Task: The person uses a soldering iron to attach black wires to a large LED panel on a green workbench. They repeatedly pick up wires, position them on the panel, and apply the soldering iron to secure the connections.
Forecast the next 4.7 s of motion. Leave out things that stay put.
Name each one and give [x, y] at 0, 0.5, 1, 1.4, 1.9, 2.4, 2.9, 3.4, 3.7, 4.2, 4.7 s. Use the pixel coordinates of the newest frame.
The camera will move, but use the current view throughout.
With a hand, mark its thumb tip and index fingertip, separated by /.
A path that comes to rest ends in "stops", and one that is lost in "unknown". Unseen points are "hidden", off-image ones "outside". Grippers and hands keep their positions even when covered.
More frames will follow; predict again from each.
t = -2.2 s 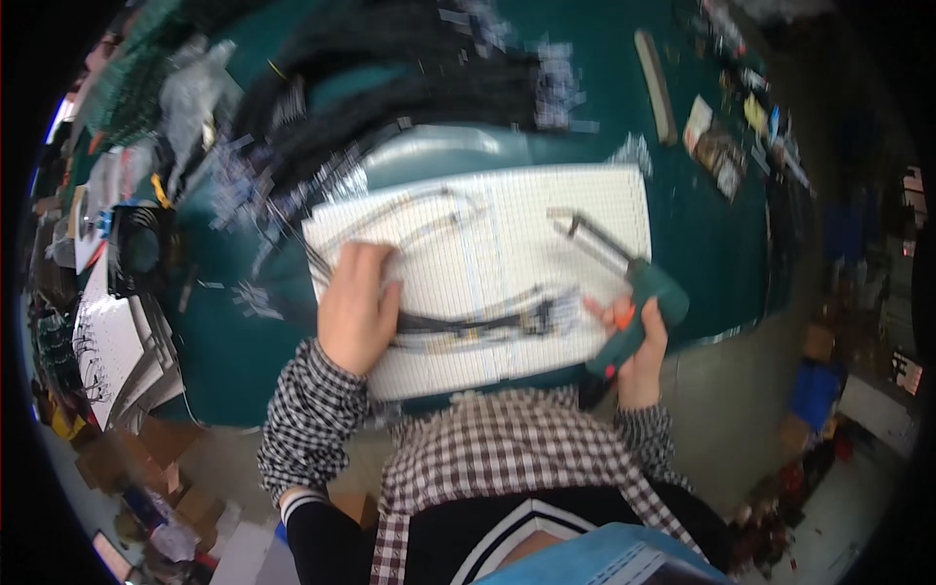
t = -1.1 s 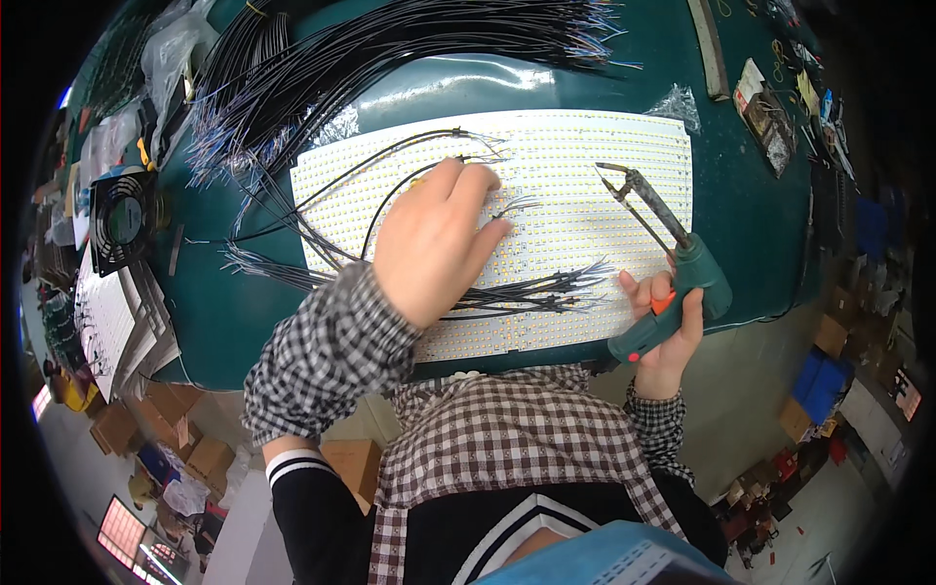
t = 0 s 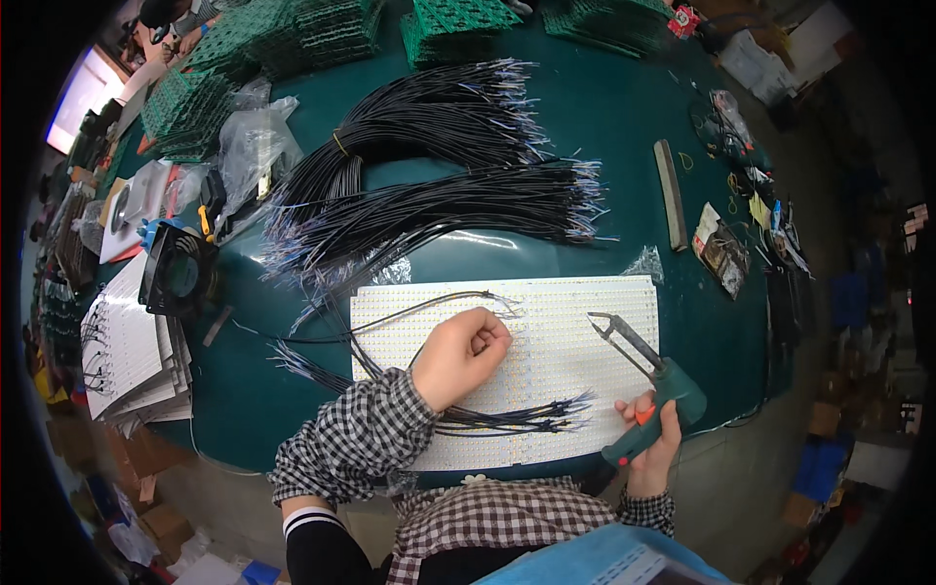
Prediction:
green soldering gun: [664, 376] [667, 375] [666, 373] [670, 377] [667, 379] [669, 381] [666, 381] [659, 380] [662, 378] [649, 384] [625, 393]
right hand: [673, 400]/[652, 376] [671, 399]/[652, 376] [671, 401]/[655, 381] [673, 405]/[657, 385] [672, 406]/[655, 387] [676, 414]/[654, 389] [666, 412]/[648, 394] [659, 408]/[647, 390] [659, 412]/[649, 388] [644, 419]/[637, 391] [614, 429]/[612, 413]

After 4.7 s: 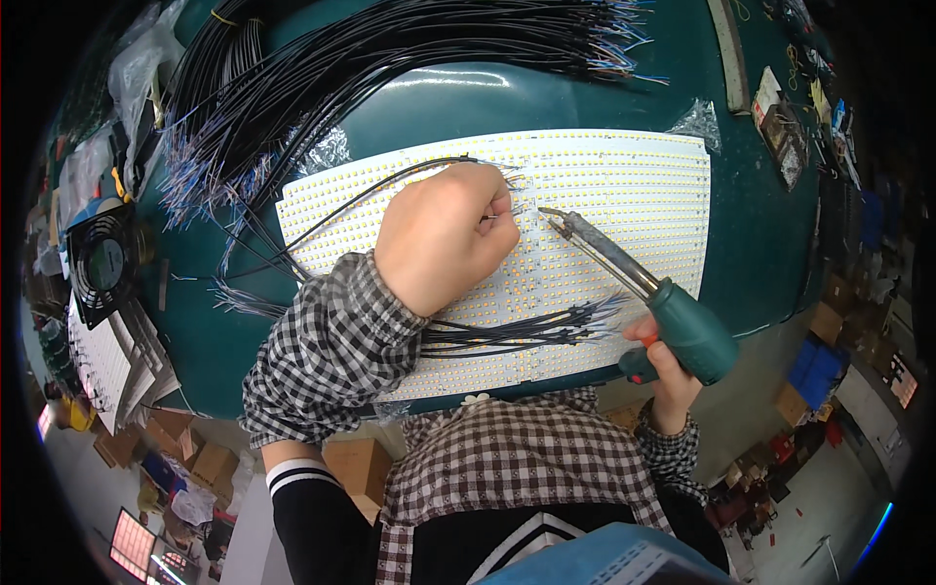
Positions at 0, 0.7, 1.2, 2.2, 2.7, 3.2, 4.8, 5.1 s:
green soldering gun: [665, 295] [650, 299] [648, 298] [670, 295] [662, 298] [657, 299] [689, 291] [694, 291]
black cable with stripped ends: [374, 266] [379, 262] [382, 262] [388, 260] [392, 264] [393, 264] [435, 306] [435, 306]
right hand: [649, 345]/[646, 319] [620, 350]/[647, 294] [617, 346]/[648, 289] [643, 345]/[665, 287] [634, 350]/[654, 297] [624, 350]/[653, 292] [666, 331]/[674, 301] [679, 329]/[672, 312]

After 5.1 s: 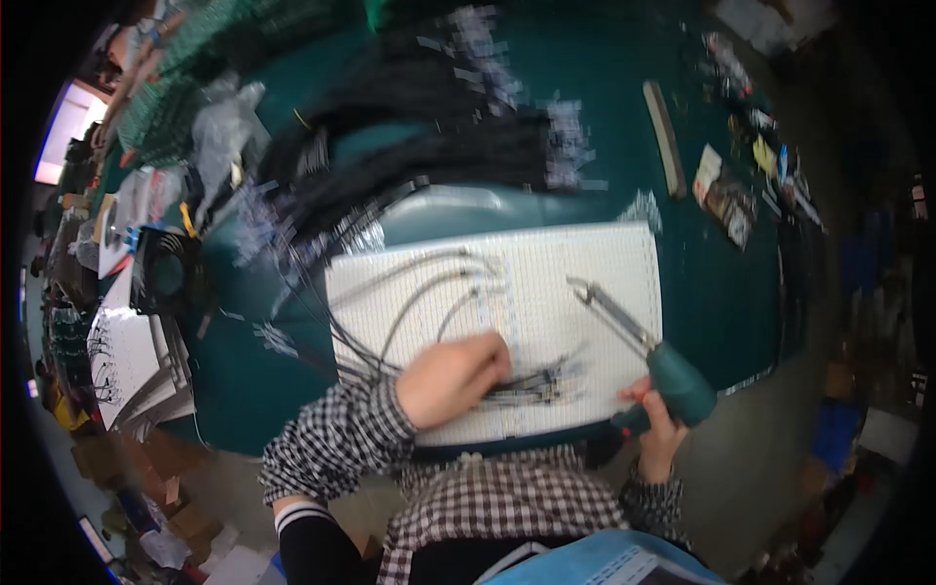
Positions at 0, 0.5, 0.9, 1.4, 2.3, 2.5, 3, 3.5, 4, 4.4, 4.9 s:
green soldering gun: [660, 357] [668, 363] [667, 360] [657, 363] [621, 376] [619, 376] [613, 376] [626, 375] [630, 372] [623, 376] [618, 376]
black cable with stripped ends: [395, 374] [404, 362] [387, 363] [389, 352] [390, 350] stops
left hand: [493, 366]/[491, 358] [514, 354]/[512, 337] [491, 337]/[492, 325] [487, 313]/[482, 307] stops
right hand: [650, 390]/[644, 380] [656, 403]/[652, 376] [655, 403]/[651, 376] [644, 406]/[643, 373] [595, 424]/[614, 379] [592, 423]/[619, 373] [589, 422]/[615, 371] [597, 423]/[614, 383] [608, 414]/[619, 376] [596, 423]/[622, 373] [591, 423]/[619, 370]

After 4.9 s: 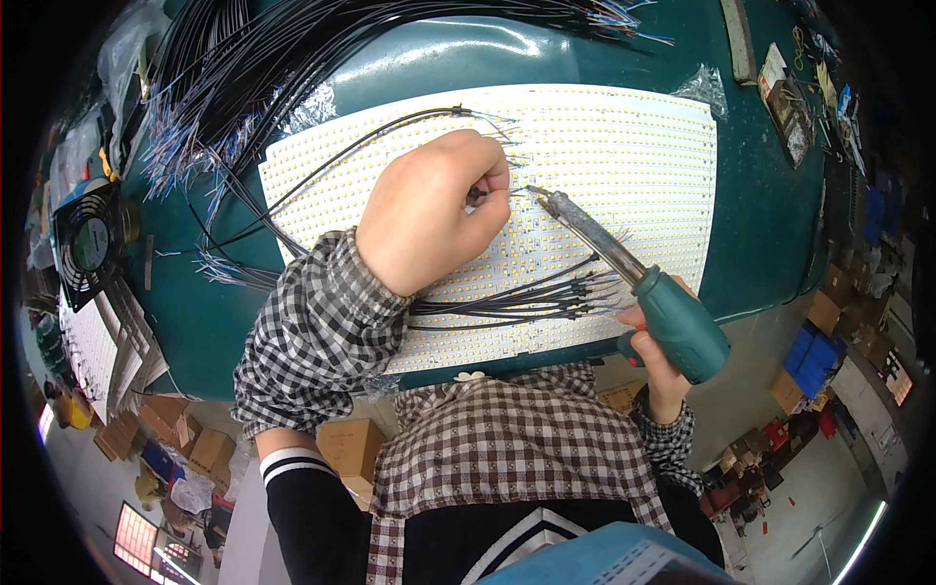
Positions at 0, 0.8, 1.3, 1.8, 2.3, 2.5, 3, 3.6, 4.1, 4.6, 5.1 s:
green soldering gun: [652, 282] [670, 285] [706, 294] [700, 295] [685, 293] [678, 295] [657, 298] [648, 298] [652, 299] [668, 297] [658, 297]
black cable with stripped ends: hidden hidden [402, 288] [371, 278] [369, 271] [372, 271] [375, 269] [375, 270] [375, 268] stops
left hand: [495, 194]/[491, 187] [489, 199]/[489, 183] [543, 264]/[542, 257] [503, 239]/[502, 228] [498, 216]/[489, 209] [503, 214]/[495, 207] [503, 215]/[494, 209] [503, 218]/[493, 213] [501, 215]/[493, 210] [510, 216]/[503, 205] [504, 211]/[500, 205]
right hand: [616, 337]/[654, 274] [635, 338]/[650, 295] [682, 341]/[678, 310] [676, 343]/[676, 304] [662, 341]/[667, 295] [658, 342]/[661, 296] [621, 352]/[635, 310] [610, 352]/[650, 289] [613, 351]/[645, 294] [635, 347]/[656, 291] [622, 352]/[648, 293]

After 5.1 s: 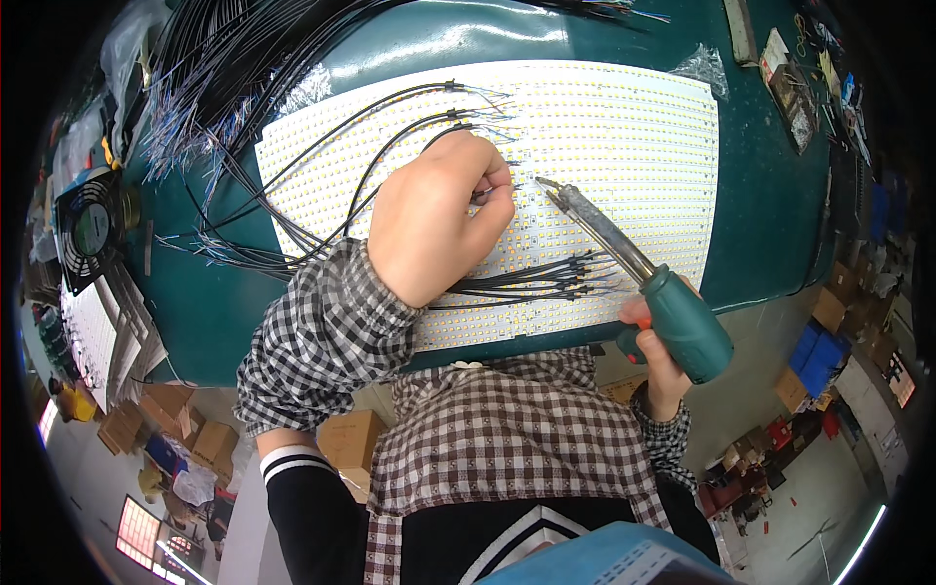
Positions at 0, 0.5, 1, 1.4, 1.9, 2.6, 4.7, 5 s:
green soldering gun: [661, 281] [652, 282] [656, 282] [672, 284] [701, 291] [691, 280] [653, 289] [656, 288]
black cable with stripped ends: hidden hidden hidden hidden [404, 284] [359, 280] [368, 268] [368, 269]
left hand: [500, 189]/[496, 182] [499, 190]/[495, 182] [500, 189]/[490, 188] [501, 195]/[494, 187] [527, 254]/[526, 248] [490, 219]/[482, 208] [483, 208]/[485, 204] [489, 208]/[484, 205]
right hand: [624, 337]/[651, 277] [616, 339]/[652, 277] [619, 336]/[648, 280] [642, 333]/[644, 301] [676, 337]/[672, 301] [668, 330]/[663, 294] [613, 343]/[647, 284] [619, 342]/[653, 278]

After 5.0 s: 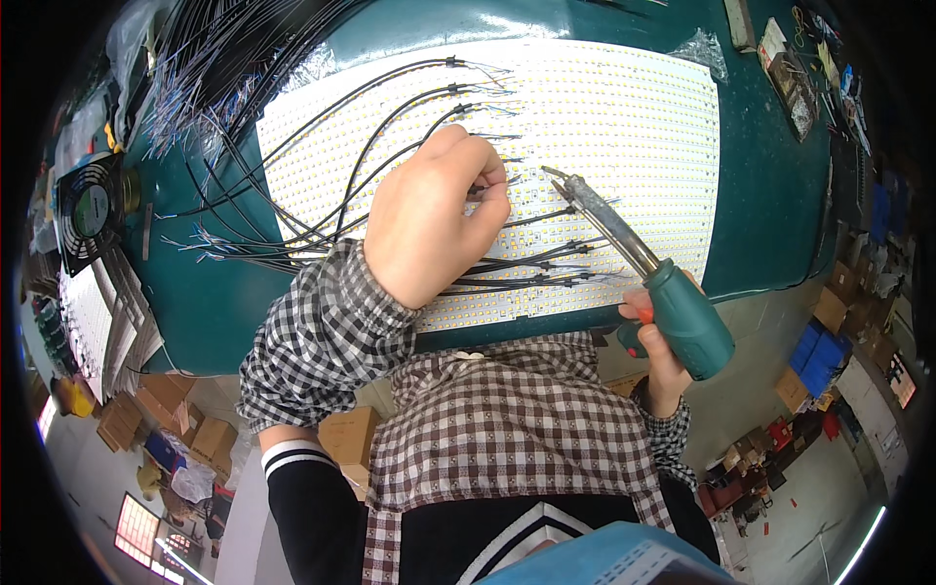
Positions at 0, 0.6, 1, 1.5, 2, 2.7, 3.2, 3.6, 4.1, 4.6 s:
green soldering gun: [664, 276] [668, 280] [666, 282] [656, 282] [650, 281] [680, 280] [706, 280] [709, 280] [716, 281] [717, 284]
black cable with stripped ends: [369, 246] [374, 241] [376, 241] [376, 240] [377, 240] [376, 244] [379, 264] stops
left hand: [494, 189]/[490, 186] [503, 185]/[497, 178] [505, 188]/[500, 179] [504, 187]/[499, 178] [503, 185]/[498, 179] [503, 188]/[497, 181] [496, 223]/[498, 214] [584, 495]/[608, 580] [578, 569]/outside outside
right hand: [627, 331]/[660, 267] [632, 330]/[663, 266] [624, 336]/[663, 270] [617, 336]/[659, 273] [614, 335]/[652, 274] [649, 331]/[662, 282] [682, 328]/[676, 295] [687, 328]/[683, 292] [692, 331]/[687, 295] [693, 333]/[689, 296]

